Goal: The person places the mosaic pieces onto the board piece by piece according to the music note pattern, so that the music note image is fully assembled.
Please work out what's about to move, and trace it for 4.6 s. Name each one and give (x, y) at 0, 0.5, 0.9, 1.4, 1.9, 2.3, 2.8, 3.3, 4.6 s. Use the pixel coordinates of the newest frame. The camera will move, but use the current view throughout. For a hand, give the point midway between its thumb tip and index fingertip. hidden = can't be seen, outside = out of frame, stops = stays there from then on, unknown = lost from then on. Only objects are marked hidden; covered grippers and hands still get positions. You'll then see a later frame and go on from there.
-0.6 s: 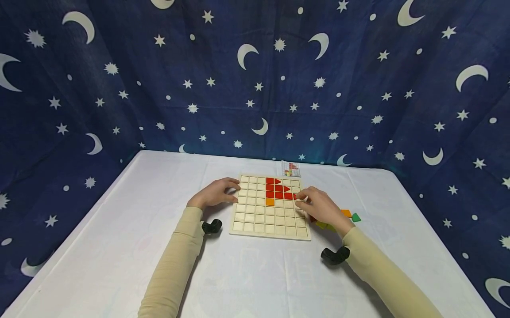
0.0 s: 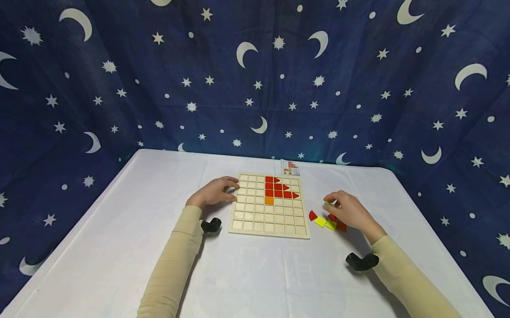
light green square tile: (327, 204) (328, 206) (328, 206) (327, 207) (327, 205) (327, 205) (318, 200) (301, 199) (269, 209)
right hand: (326, 206) (332, 208) (331, 209) (330, 209) (330, 209) (329, 208) (319, 201) (303, 200) (271, 210)

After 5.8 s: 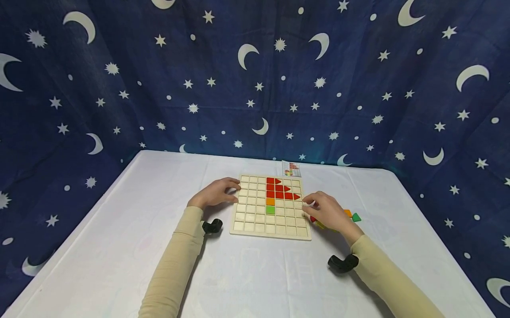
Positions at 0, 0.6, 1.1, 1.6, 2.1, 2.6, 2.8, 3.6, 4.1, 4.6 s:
orange square tile: (343, 229) (343, 229) (343, 229) (343, 229) (343, 229) (343, 229) (343, 228) (344, 226) (329, 218) (287, 217)
right hand: (305, 207) (331, 211) (336, 219) (337, 221) (339, 222) (343, 225) (346, 230) (346, 231) (329, 221) (288, 220)

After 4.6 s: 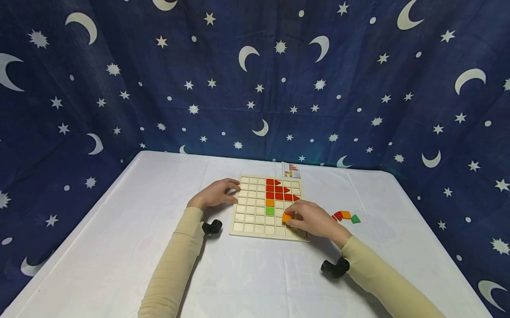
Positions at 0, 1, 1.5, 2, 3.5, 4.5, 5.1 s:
orange square tile: (287, 218) (270, 219) stops
right hand: (288, 221) (272, 221) (272, 221) (272, 222) (336, 219) (327, 220) (327, 221)

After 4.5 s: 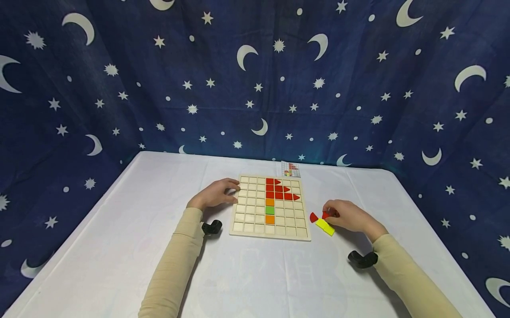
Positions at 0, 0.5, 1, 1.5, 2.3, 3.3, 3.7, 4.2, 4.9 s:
red quarter-circle tile: (326, 216) (325, 215) (324, 214) (324, 214) (309, 215) (269, 228) stops
right hand: (327, 219) (327, 220) (325, 219) (325, 219) (309, 219) (271, 231) (269, 231) (274, 227) (335, 206)

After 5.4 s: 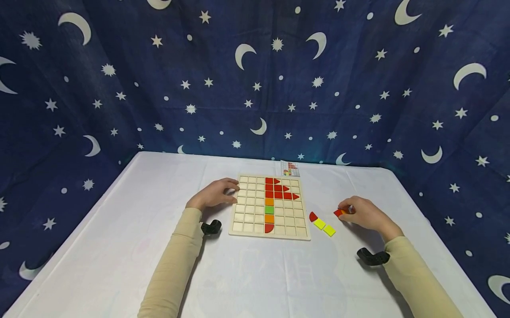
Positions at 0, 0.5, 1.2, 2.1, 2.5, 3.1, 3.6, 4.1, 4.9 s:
red quarter-circle tile: (338, 213) (336, 210) (333, 207) (269, 207) (259, 208) stops
right hand: (342, 215) (337, 212) (333, 211) (271, 210) (259, 211) (259, 210) (298, 205) (353, 216) (317, 219)

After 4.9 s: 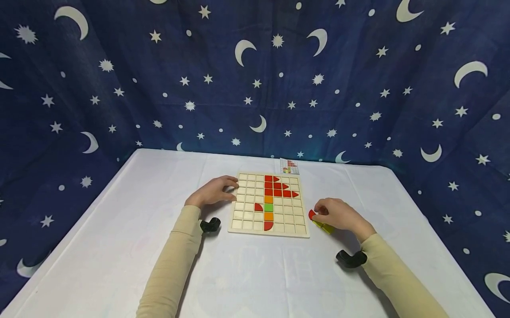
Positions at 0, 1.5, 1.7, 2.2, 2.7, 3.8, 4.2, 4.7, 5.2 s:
red quarter-circle tile: (312, 215) (264, 205) (253, 204) (249, 207) stops
right hand: (317, 217) (265, 207) (254, 207) (250, 209) (251, 207) (249, 210) (276, 200) (312, 203) (324, 221)

